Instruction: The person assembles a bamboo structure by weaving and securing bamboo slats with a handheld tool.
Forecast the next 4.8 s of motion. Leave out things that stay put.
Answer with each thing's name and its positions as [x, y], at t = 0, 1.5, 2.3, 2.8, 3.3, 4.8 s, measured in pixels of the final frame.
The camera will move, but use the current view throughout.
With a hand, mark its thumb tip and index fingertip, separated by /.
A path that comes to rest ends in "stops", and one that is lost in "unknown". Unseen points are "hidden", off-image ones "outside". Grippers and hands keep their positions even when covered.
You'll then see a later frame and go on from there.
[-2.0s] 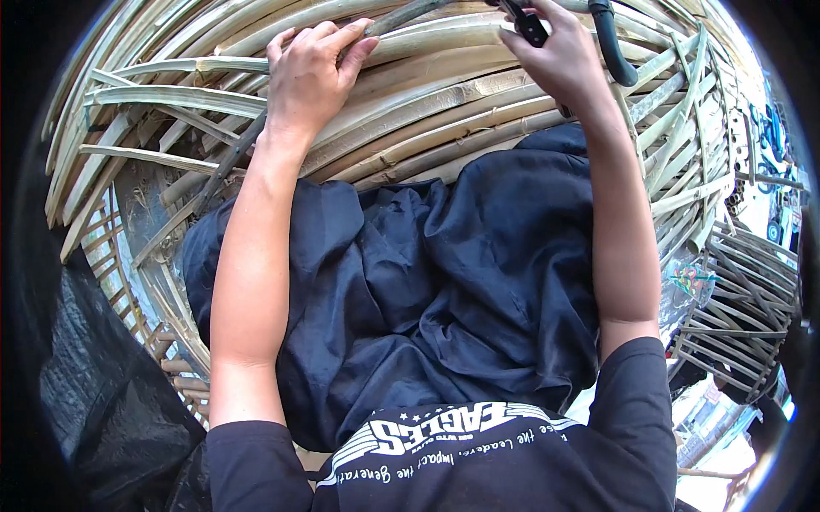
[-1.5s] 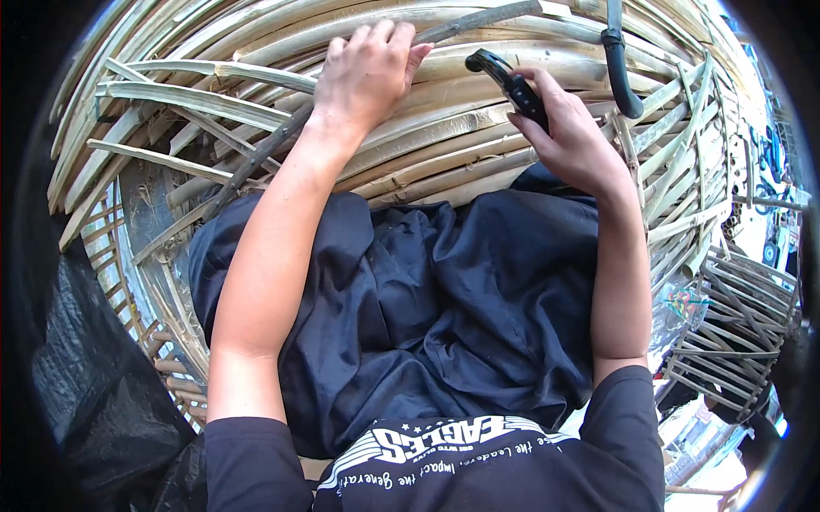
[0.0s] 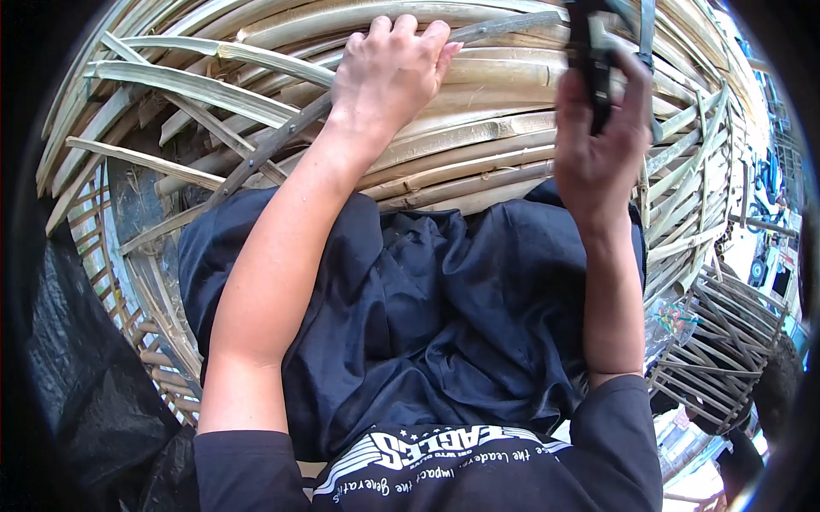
black claw hammer: [592, 64] [521, 49] [493, 66] [465, 58] [455, 72] [674, 85]
left hand: [454, 50]/[430, 37] [399, 30]/[380, 21] [376, 73]/[362, 36] [371, 75]/[358, 39] [375, 71]/[361, 39] [400, 97]/[367, 36]
right hand: [560, 76]/[597, 42] [516, 66]/[534, 39] [478, 94]/[500, 49] [467, 83]/[478, 49] [454, 92]/[464, 59] [614, 126]/[680, 81]

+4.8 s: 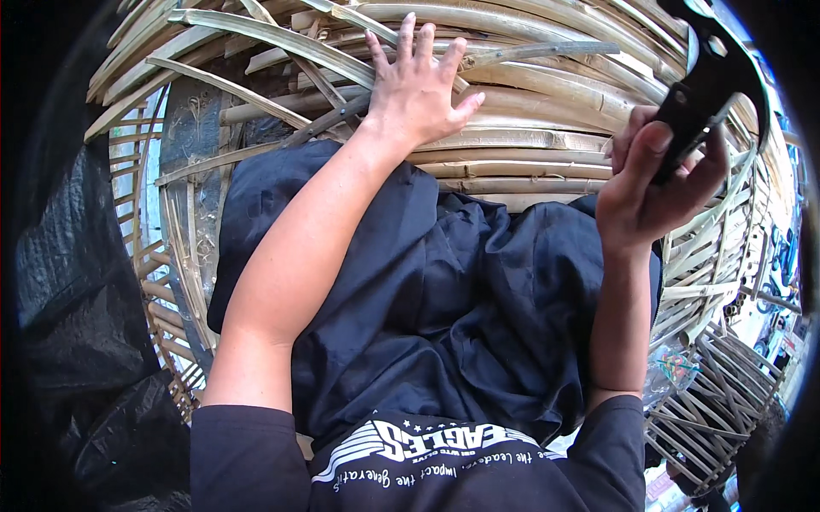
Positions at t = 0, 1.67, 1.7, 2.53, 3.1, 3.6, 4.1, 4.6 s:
black claw hammer: [692, 102] [627, 84] [619, 82] [631, 110] [633, 113] [634, 114] [583, 91] [549, 90]
partly assembled bamboo slat frame: [301, 45] [301, 45] [301, 45] [301, 45] [294, 40] [295, 38] [297, 34] [282, 27]
left hand: [476, 95]/[461, 37] [476, 96]/[463, 37] [475, 96]/[460, 36] [397, 109]/[383, 58] [365, 97]/[367, 52] [358, 91]/[383, 60] [357, 86]/[382, 58] [357, 64]/[374, 28]
right hand: [651, 123]/[698, 103] [610, 103]/[629, 91] [607, 103]/[624, 91] [614, 102]/[614, 118] [615, 107]/[615, 119] [616, 105]/[616, 121] [574, 103]/[583, 107] [543, 107]/[558, 88]

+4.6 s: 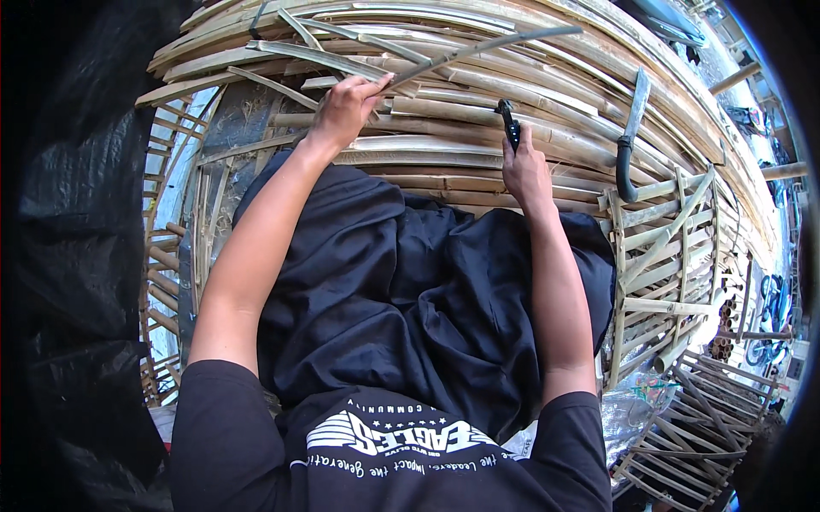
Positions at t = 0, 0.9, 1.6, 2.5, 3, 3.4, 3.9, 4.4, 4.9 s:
black claw hammer: [511, 129] [512, 132] [511, 132] [494, 35] outside outside outside outside outside
partly assembled bamboo slat frame: [336, 61] [244, 13] [247, 19] [225, 32] [211, 54] [199, 69] [207, 50] [212, 55] [216, 41]
left hand: [378, 97]/[393, 75] outside outside [161, 2]/outside [155, 45]/[185, 23] [143, 52]/[170, 43] unknown
right hand: [505, 141]/[520, 129] [507, 144]/[520, 130] [506, 144]/[518, 128] [421, 24]/[447, 28] outside [253, 11]/outside outside outside outside

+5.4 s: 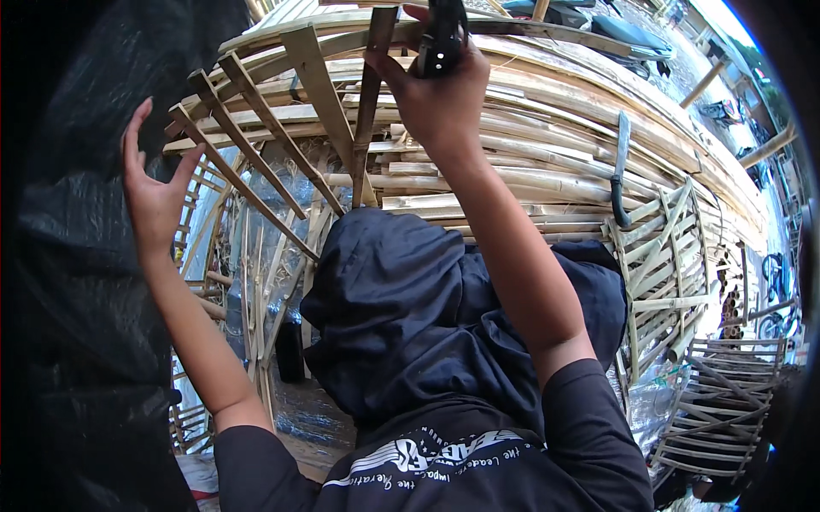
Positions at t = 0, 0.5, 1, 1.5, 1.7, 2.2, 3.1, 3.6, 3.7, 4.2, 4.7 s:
black claw hammer: [442, 41] [433, 51] [430, 52] [448, 59] [440, 66] [442, 70] [439, 160] [384, 130] [381, 130] [419, 161] [554, 171]
partly assembled bamboo slat frame: [331, 115] [323, 114] [313, 111] [319, 108] [305, 95] [327, 136] [330, 130] [312, 135] [305, 140] [281, 151] [280, 148]
left hand: [194, 138]/[154, 100] [246, 108]/[194, 57] [374, 193]/[361, 151] [385, 150]/[347, 106] [374, 149]/[359, 108] [353, 49]/[323, 73] [324, 65]/[330, 57] [302, 74]/[313, 55] [290, 76]/[300, 58] [253, 82]/[261, 69] [234, 88]/[235, 77]
right hand: [369, 60]/[403, 20] [366, 60]/[397, 22] [363, 64]/[394, 25] [376, 70]/[410, 31] [368, 79]/[406, 33] [374, 81]/[410, 37] [404, 154]/[419, 125] [343, 146]/[359, 130] [344, 146]/[358, 131] [394, 180]/[409, 164] [550, 179]/[554, 160]

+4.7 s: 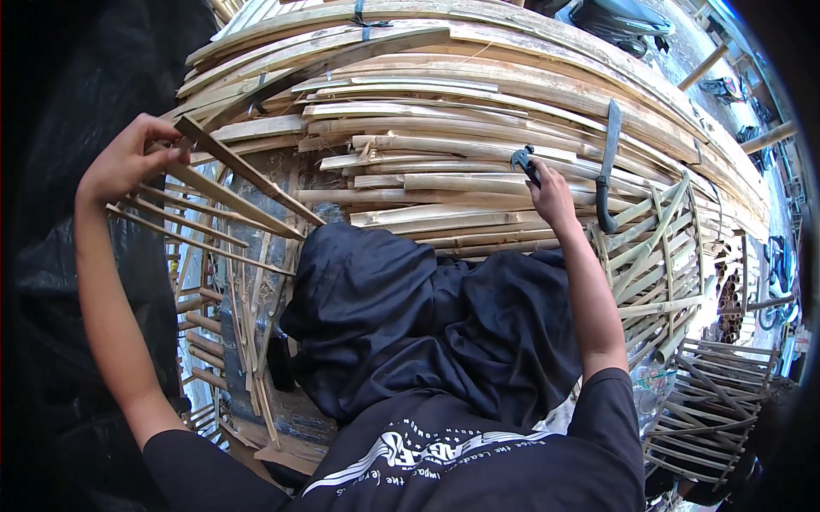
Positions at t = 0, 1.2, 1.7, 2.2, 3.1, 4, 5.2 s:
partly assembled bamboo slat frame: [231, 200] [227, 201] [233, 195] [237, 192] [250, 184] [250, 190] [244, 198]
single bamboo slat: hidden [434, 88] [434, 94] [426, 93] [535, 96] [519, 93] [622, 280]
left hand: [174, 151]/[175, 136] [156, 174]/[160, 154] [161, 165]/[166, 145] [181, 150]/[191, 131] [215, 117]/[219, 101] [214, 124]/[227, 102] [186, 144]/[193, 122]
right hand: [528, 182]/[534, 160] [488, 91]/[495, 82] [486, 91]/[496, 82] [493, 87]/[482, 91] [648, 29]/[625, 19] [598, 16]/[578, 5] [720, 317]/[711, 301]

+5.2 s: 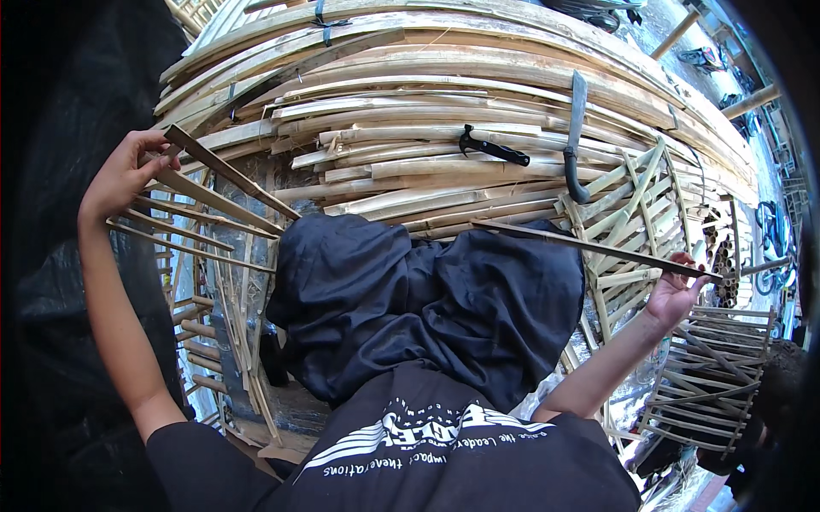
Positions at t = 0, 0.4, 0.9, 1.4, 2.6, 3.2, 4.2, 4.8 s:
partly assembled bamboo slat frame: [220, 202] [219, 200] [226, 188] [231, 175] [229, 179] [234, 177] stops
single bamboo slat: [600, 248] [506, 177] [429, 158] [431, 155] [441, 155] [435, 152] [450, 148] [456, 148]
left hand: [164, 159]/[168, 139] [165, 159]/[166, 142] [164, 160]/[172, 142] [167, 150]/[175, 128] [172, 148]/[181, 127] [178, 143]/[185, 123] [179, 142]/[190, 122] [191, 138]/[199, 116]
right hand: [707, 280]/[696, 264] [645, 183]/[623, 182] [494, 87]/[493, 93] [488, 91]/[489, 93] [501, 90]/[500, 90] [499, 94]/[497, 95] [518, 78]/[517, 87] [545, 89]/[533, 85]

